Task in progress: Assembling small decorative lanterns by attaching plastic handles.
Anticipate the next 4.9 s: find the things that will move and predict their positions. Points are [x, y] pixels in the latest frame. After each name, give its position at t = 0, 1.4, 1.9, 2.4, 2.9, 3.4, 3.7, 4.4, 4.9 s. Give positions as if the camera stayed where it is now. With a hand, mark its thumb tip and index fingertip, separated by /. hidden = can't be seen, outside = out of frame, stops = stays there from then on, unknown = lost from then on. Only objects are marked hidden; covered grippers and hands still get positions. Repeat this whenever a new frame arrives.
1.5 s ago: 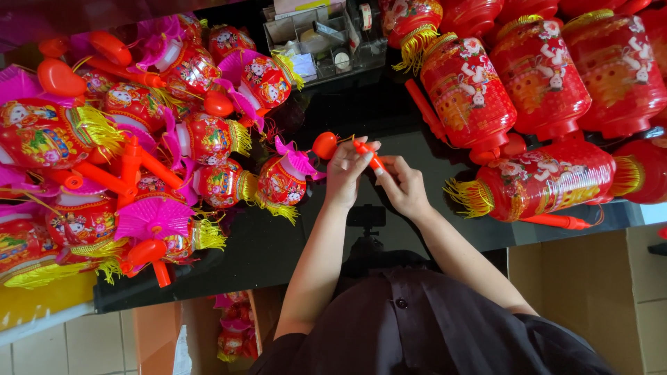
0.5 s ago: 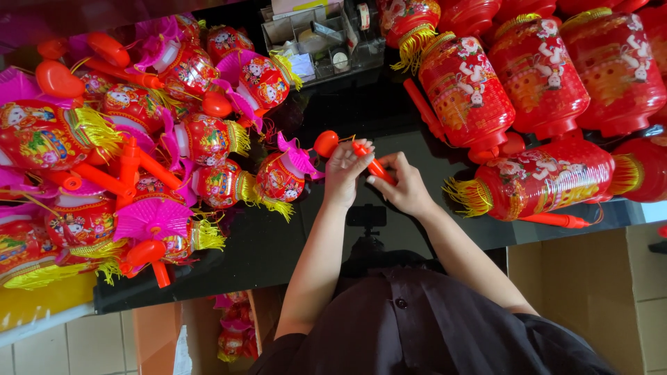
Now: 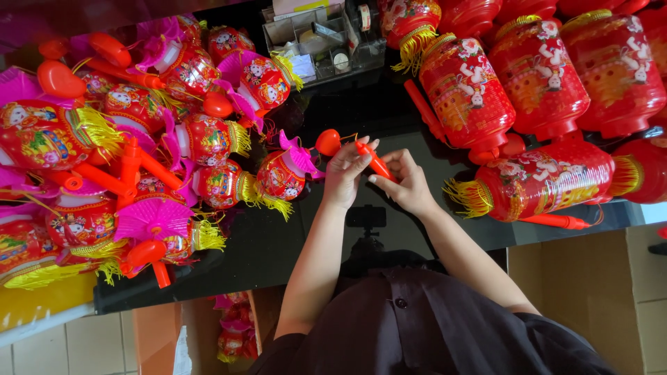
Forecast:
red plastic tube handle: [377, 165] [381, 173] [380, 172] [389, 179] [382, 185] [385, 181] stops
left hand: [372, 157]/[366, 137] [369, 157]/[365, 139] [373, 160]/[367, 143] [377, 165]/[374, 146] [375, 159]/[371, 155] [379, 156]/[379, 145] stops
right hand: [374, 179]/[382, 161] [385, 161]/[369, 173] [381, 166]/[372, 174] [390, 159]/[384, 186] [377, 172]/[369, 185] [380, 166]/[373, 178] stops

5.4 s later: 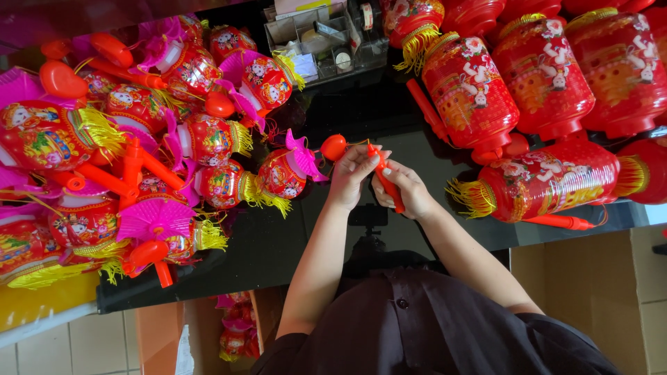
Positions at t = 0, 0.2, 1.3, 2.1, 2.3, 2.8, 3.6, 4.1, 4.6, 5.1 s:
small red lantern with pink roof and yellow tassel: [283, 174] [283, 174] [283, 174] [283, 174] [283, 174] [283, 174] [283, 174] [283, 174] [303, 165] [338, 190]
red plastic tube handle: [387, 181] [386, 180] [386, 181] [386, 180] [386, 180] [387, 181] [387, 181] [386, 176] [398, 171] [424, 188]
left hand: [379, 157]/[380, 144] [379, 156]/[380, 144] [379, 157]/[381, 145] [377, 157]/[379, 145] [377, 156]/[379, 144] [378, 158]/[379, 146] [379, 158]/[380, 146] [370, 192]/[360, 167] [321, 182]/[286, 143] [353, 217]/[305, 162]
right hand: [385, 171]/[375, 177] [384, 171]/[374, 176] [384, 171]/[375, 175] [382, 171]/[375, 179] [382, 169]/[375, 177] [383, 174]/[376, 178] [383, 172]/[376, 178] [386, 171]/[376, 164] [398, 158]/[381, 155] [431, 188]/[402, 176]

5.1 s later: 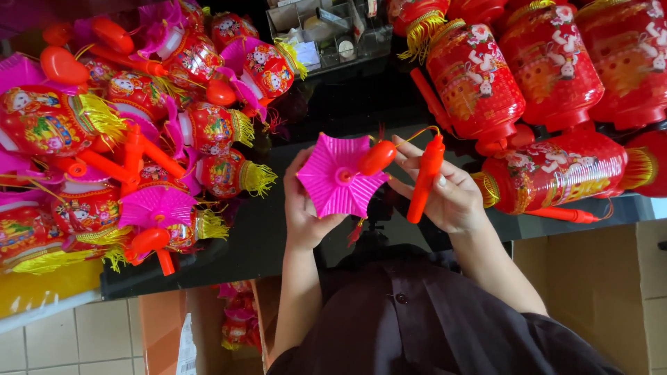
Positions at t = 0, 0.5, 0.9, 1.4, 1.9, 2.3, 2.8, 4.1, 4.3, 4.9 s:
small red lantern with pink roof and yellow tassel: [340, 179] [333, 177] [341, 173] [340, 173] [347, 170] [348, 170] [360, 179] [361, 202] [361, 202] [357, 198]
red plastic tube handle: [426, 178] [405, 172] [398, 163] [398, 163] [401, 164] [404, 165] [411, 162] [404, 185] [404, 186] [410, 179]
left hand: [355, 207]/[306, 151] [314, 176]/[322, 158] [330, 171]/[335, 161] [324, 168]/[332, 161] [316, 158]/[348, 161] [314, 158]/[355, 166] [339, 175]/[354, 164] [355, 221]/[351, 209] [358, 221]/[350, 209] [357, 215]/[340, 205]
right hand: [434, 178]/[405, 166] [411, 156]/[386, 157] [405, 147]/[381, 145] [406, 148]/[382, 146] [411, 144]/[388, 143] [415, 146]/[393, 144] [422, 143]/[393, 141] [411, 211]/[397, 210] [412, 211]/[396, 209] [413, 203]/[402, 200]

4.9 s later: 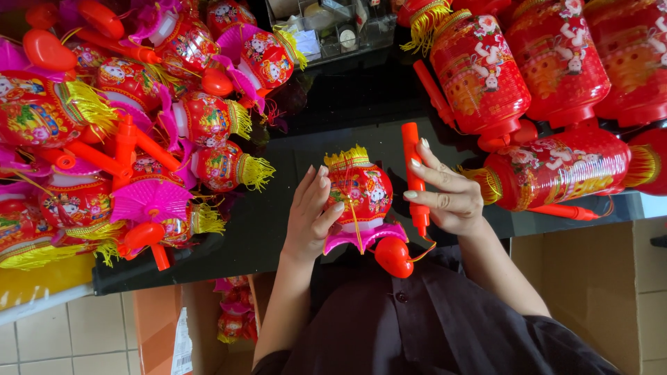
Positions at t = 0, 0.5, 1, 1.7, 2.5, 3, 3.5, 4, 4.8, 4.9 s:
small red lantern with pink roof and yellow tassel: [360, 195] [359, 191] [362, 188] [343, 177] [309, 183] stops
red plastic tube handle: [415, 177] [414, 175] [404, 173] [406, 163] [405, 167] [409, 167] [409, 176] [396, 167] stops
left hand: [358, 213]/[343, 203] [367, 218]/[340, 178] [365, 195]/[361, 172] [356, 174]/[332, 174] [414, 181]/[399, 186] [400, 156]/[408, 141] [398, 160]/[403, 143] [378, 151]/[383, 139] stops
right hand: [417, 201]/[406, 198] [401, 192]/[403, 174] [405, 165]/[396, 153] [410, 145]/[391, 142] [413, 159]/[393, 163] [413, 158]/[399, 163] [410, 168]/[397, 169] [411, 170]/[401, 186] [405, 183]/[407, 180] [402, 184]/[411, 176]

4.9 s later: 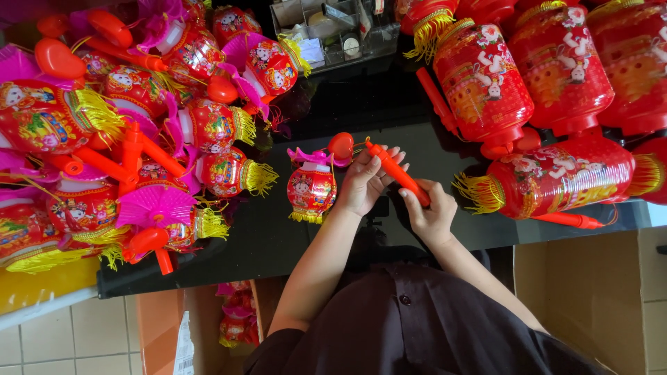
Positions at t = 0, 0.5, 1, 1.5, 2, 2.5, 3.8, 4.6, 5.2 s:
red plastic tube handle: [398, 174] [396, 173] [397, 172] [396, 172] [398, 171] [398, 172] [400, 172] [382, 196] [373, 219]
left hand: [378, 159]/[384, 148] [375, 156]/[381, 145] [374, 154]/[381, 145] [371, 154]/[379, 144] [373, 153]/[380, 143] [373, 153]/[380, 143] [373, 153]/[381, 143] [360, 144]/[373, 140] [359, 145]/[374, 139]
right hand: [404, 190]/[414, 182] [403, 188]/[409, 183] [409, 189]/[412, 196] [407, 190]/[413, 196] [402, 193]/[412, 175] [401, 188]/[414, 172] [397, 192]/[415, 166] [390, 212]/[381, 208] [380, 233]/[366, 233]

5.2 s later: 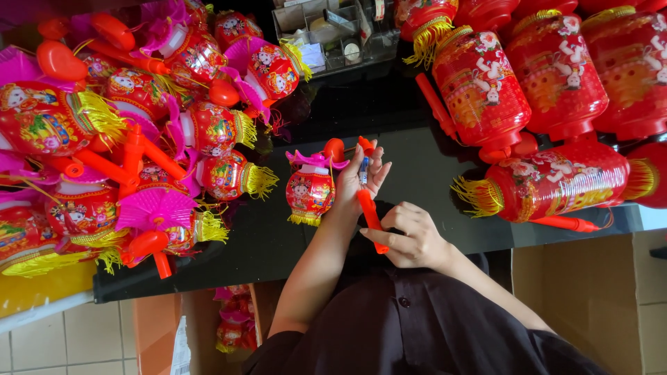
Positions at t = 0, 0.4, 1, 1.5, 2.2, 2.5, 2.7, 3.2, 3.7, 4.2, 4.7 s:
red plastic tube handle: [372, 221] [388, 179] [426, 147] [390, 171] [398, 155] [399, 151] [412, 159] [393, 180] [393, 179] [394, 178] [389, 174]
blue and silver battery: [365, 166] [375, 175] [373, 180] [381, 175] [386, 147] [389, 135] [392, 143] stops
blue and silver battery: [363, 180] [369, 186] [380, 185] hidden hidden hidden [397, 171] [401, 164] stops
left hand: [357, 148]/[373, 142] [375, 154]/[391, 153] [374, 151]/[391, 150] [372, 148]/[388, 142] [363, 147]/[370, 142] [365, 146]/[372, 140] [367, 150]/[373, 144] [366, 152]/[376, 148] [369, 156]/[378, 147] [370, 156]/[378, 147] [363, 153]/[373, 143]
right hand: [379, 234]/[366, 235] [380, 180]/[394, 179] [420, 152]/[421, 156] [377, 184]/[390, 165] [397, 162]/[400, 148] [392, 162]/[399, 139] [404, 157]/[407, 145] [391, 187]/[392, 184] [388, 188]/[397, 181] [389, 184]/[405, 183] [386, 189]/[404, 184]

